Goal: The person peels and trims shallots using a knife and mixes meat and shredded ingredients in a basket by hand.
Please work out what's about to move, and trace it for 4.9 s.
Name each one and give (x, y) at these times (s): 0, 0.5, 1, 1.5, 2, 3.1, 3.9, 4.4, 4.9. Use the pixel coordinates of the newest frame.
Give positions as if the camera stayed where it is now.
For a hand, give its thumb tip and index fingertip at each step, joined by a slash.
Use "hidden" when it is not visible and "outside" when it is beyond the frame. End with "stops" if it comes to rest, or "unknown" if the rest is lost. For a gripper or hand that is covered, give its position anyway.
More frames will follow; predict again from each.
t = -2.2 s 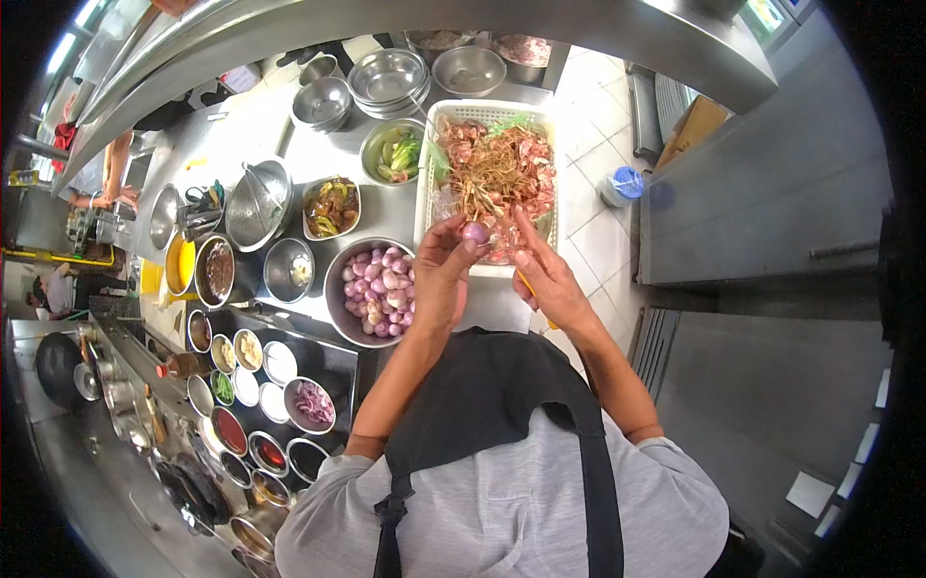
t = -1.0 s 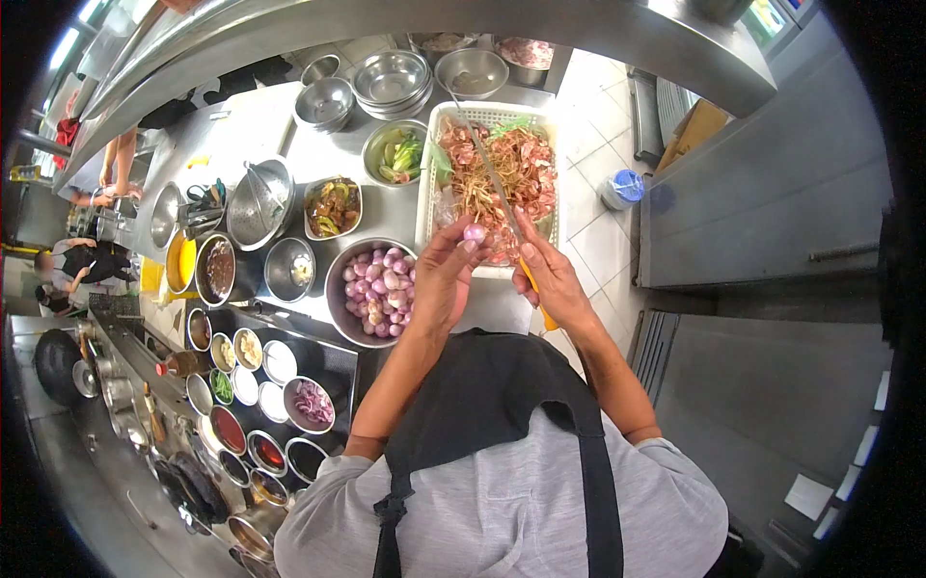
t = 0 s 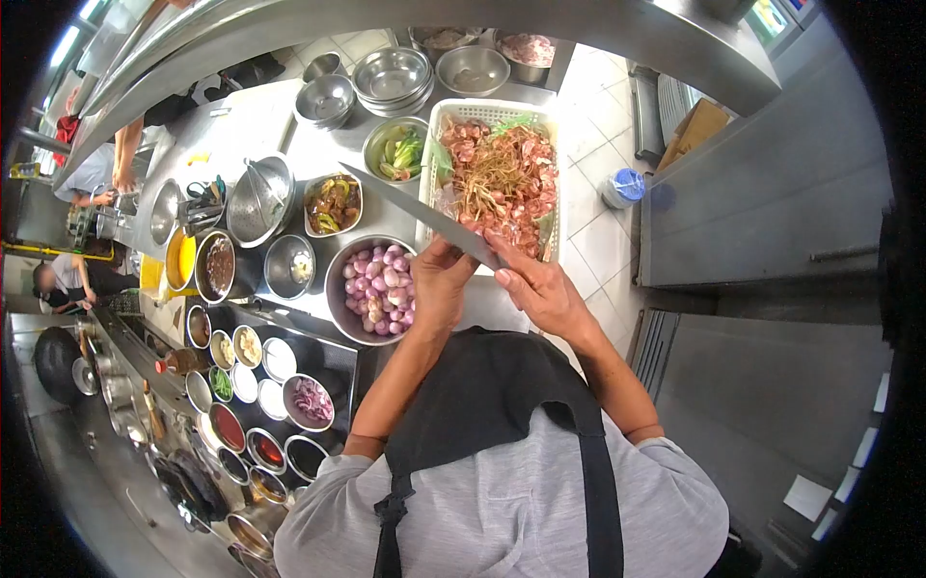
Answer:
long knife with orange handle: (457, 236) (486, 231) (499, 226) (528, 202) (514, 214) (497, 231) (494, 233) (498, 216) (496, 222)
left hand: (479, 246)/(474, 223) (480, 241)/(475, 220) (463, 235)/(470, 215) (361, 269)/(351, 255) (466, 221)/(459, 213) (462, 211)/(455, 199) (470, 214)/(463, 205) (458, 220)/(455, 197) (453, 205)/(462, 195)
right hand: (502, 268)/(493, 229) (517, 251)/(503, 222) (522, 242)/(506, 218) (546, 218)/(538, 195) (532, 227)/(520, 208) (515, 251)/(506, 233) (507, 249)/(501, 226) (514, 238)/(500, 237) (526, 255)/(521, 274)

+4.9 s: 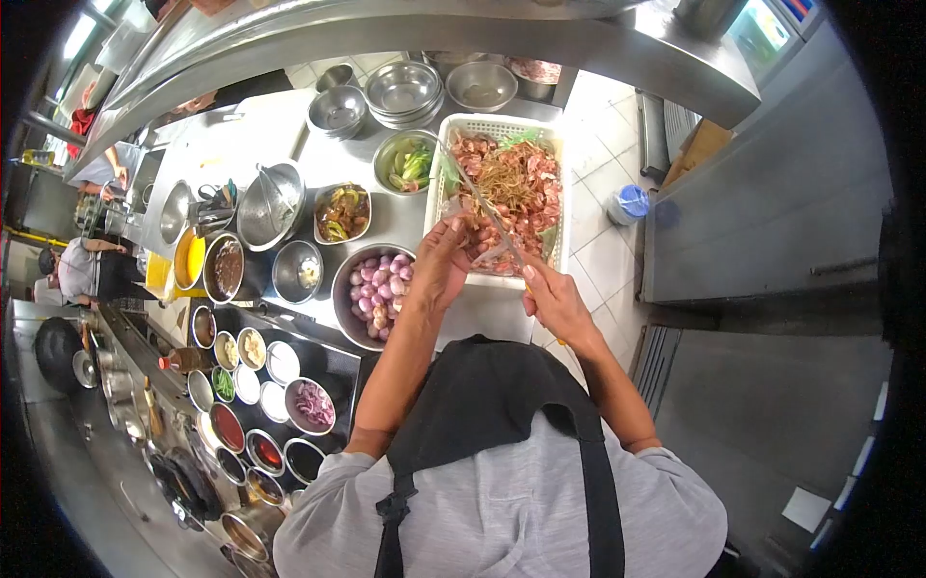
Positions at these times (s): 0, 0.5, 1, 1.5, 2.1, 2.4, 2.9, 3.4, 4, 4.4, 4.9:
long knife with orange handle: (502, 234) (483, 234) (494, 238) (494, 233) (510, 224) (513, 222) (521, 224) (492, 239) (469, 237) (481, 234) (499, 237)
purple shallot: (463, 225) (467, 233) (477, 233) (480, 229) (491, 238) (491, 238) (484, 237) (485, 243) (485, 245) (485, 246) (493, 244)
left hand: (461, 217)/(470, 208) (469, 225)/(467, 213) (481, 229)/(479, 220) (483, 225)/(478, 216) (487, 236)/(492, 223) (490, 237)/(493, 224) (479, 234)/(484, 222) (480, 237)/(485, 224) (483, 240)/(485, 228) (480, 237)/(486, 226) (485, 245)/(491, 231)
right hand: (530, 267)/(526, 286) (524, 277)/(516, 246) (533, 280)/(526, 254) (522, 263)/(513, 235) (539, 239)/(511, 258) (541, 238)/(523, 272) (541, 234)/(525, 254) (516, 259)/(511, 225) (510, 273)/(501, 231) (515, 266)/(506, 230) (521, 261)/(508, 232)

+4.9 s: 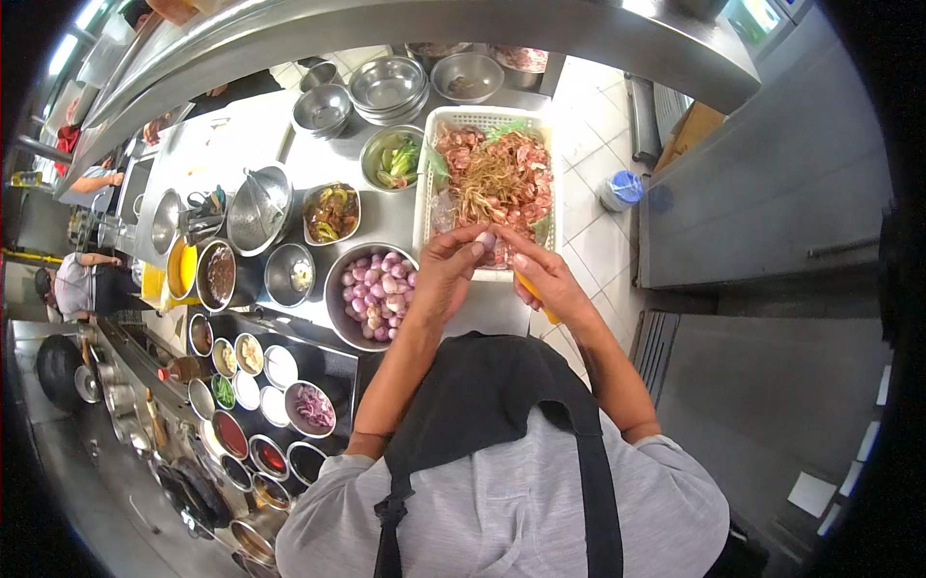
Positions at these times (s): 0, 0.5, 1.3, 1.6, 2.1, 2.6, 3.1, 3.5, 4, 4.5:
long knife with orange handle: (489, 231) (487, 231) (481, 228) (470, 227) (486, 227) (486, 229) (493, 220) (500, 212) (521, 207) (509, 213)
left hand: (476, 240)/(481, 225) (470, 237)/(472, 220) (471, 235)/(476, 218) (473, 235)/(477, 222) (474, 237)/(473, 219) (476, 239)/(472, 222) (473, 238)/(478, 221) (465, 232)/(469, 216) stops
right hand: (513, 255)/(499, 226) (513, 259)/(500, 224) (512, 259)/(499, 220) (505, 260)/(496, 221) (511, 257)/(500, 223) (509, 252)/(491, 235) (523, 244)/(511, 270) (528, 240)/(506, 251) (538, 227)/(520, 243) (526, 232)/(513, 230)

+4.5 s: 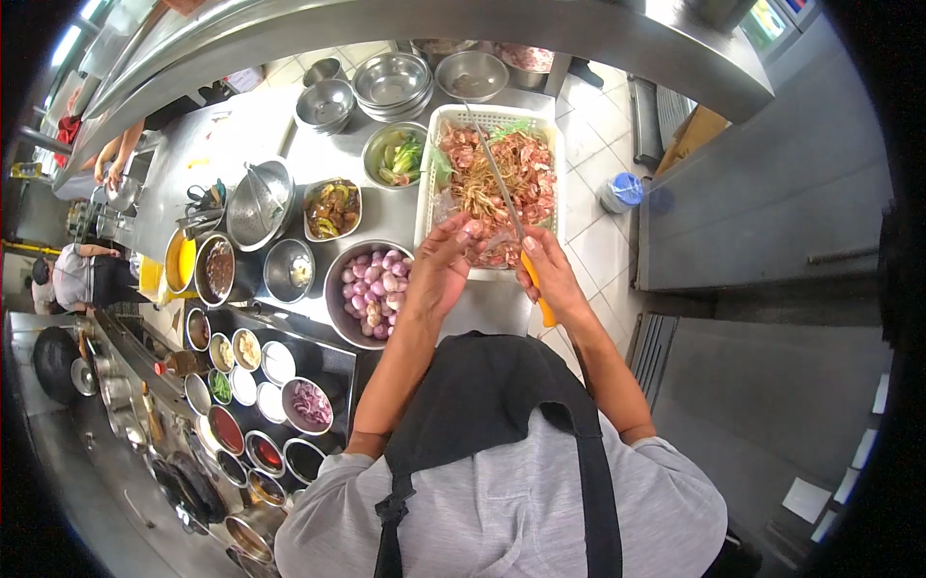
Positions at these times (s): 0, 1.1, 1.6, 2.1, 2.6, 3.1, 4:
long knife with orange handle: (512, 214) (501, 211) (499, 223) (468, 227) (475, 222) (503, 225) (495, 221)
right hand: (529, 233)/(516, 231) (518, 244)/(503, 220) (514, 245)/(510, 210) (500, 261)/(495, 219) (499, 264)/(490, 223) (518, 242)/(508, 216) (517, 248)/(509, 217)

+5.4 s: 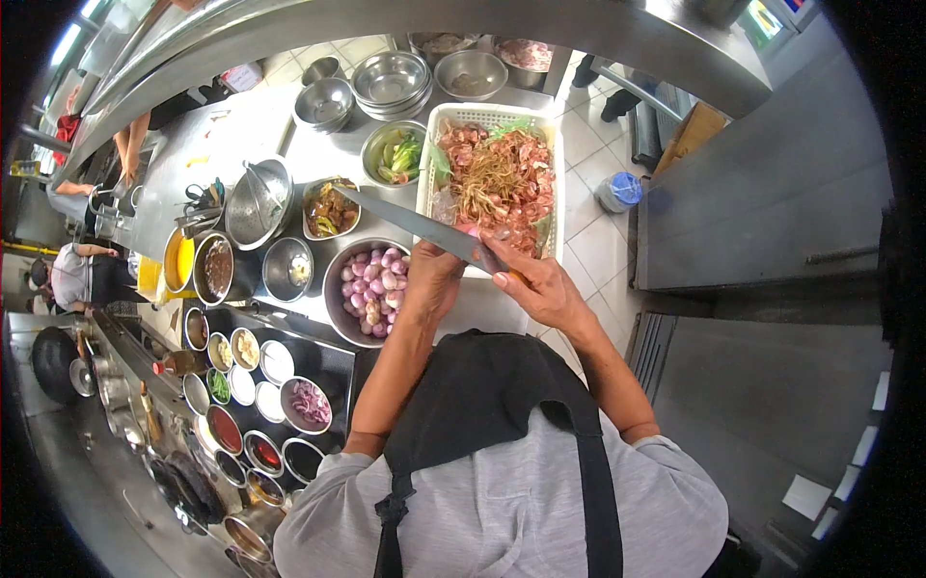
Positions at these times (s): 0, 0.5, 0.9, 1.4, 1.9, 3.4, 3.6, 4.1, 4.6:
long knife with orange handle: (449, 240) (488, 231) (517, 210) (529, 208) (534, 206) (518, 219) (524, 222) (514, 237) (508, 238)
left hand: (474, 241)/(471, 224) (474, 243)/(473, 224) (474, 242)/(473, 217) (376, 285)/(359, 278) (404, 232)/(381, 246) (492, 220)/(479, 209) (491, 226)/(474, 222) (474, 229)/(465, 222) (460, 223)/(457, 208)
right hand: (499, 275)/(490, 233) (509, 251)/(494, 226) (532, 231)/(522, 213) (543, 233)/(531, 223) (547, 229)/(528, 229) (529, 240)/(523, 224) (535, 244)/(529, 227) (528, 259)/(518, 239) (523, 266)/(516, 246)

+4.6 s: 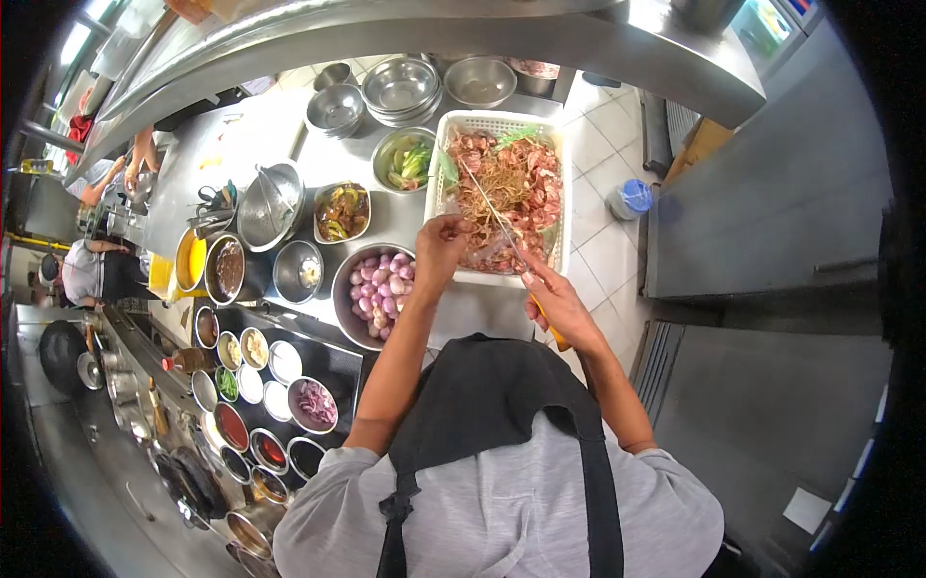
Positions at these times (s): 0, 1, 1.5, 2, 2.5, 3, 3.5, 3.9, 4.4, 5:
long knife with orange handle: (514, 246) (508, 259) (523, 247) (507, 238) (486, 231) (475, 239) (484, 247) (483, 235) (504, 219) (517, 216)
small reddish shallot: (454, 231) (456, 237) (460, 214) (470, 222) (472, 228) (469, 243) (471, 247) (478, 240) (507, 246) (480, 232)
left hand: (467, 230)/(464, 215) (468, 234)/(465, 222) (460, 221)/(456, 199) (472, 227)/(465, 206) (474, 230)/(465, 212) (468, 233)/(466, 223) (477, 240)/(477, 230) (481, 236)/(477, 225) (513, 257)/(507, 236) (477, 238)/(478, 216)
right hand: (528, 274)/(522, 254) (534, 290)/(530, 275) (538, 273)/(532, 259) (523, 258)/(513, 229) (517, 271)/(506, 238) (519, 281)/(509, 242) (529, 291)/(519, 257) (516, 273)/(506, 241) (528, 245)/(516, 223) (532, 240)/(523, 219)

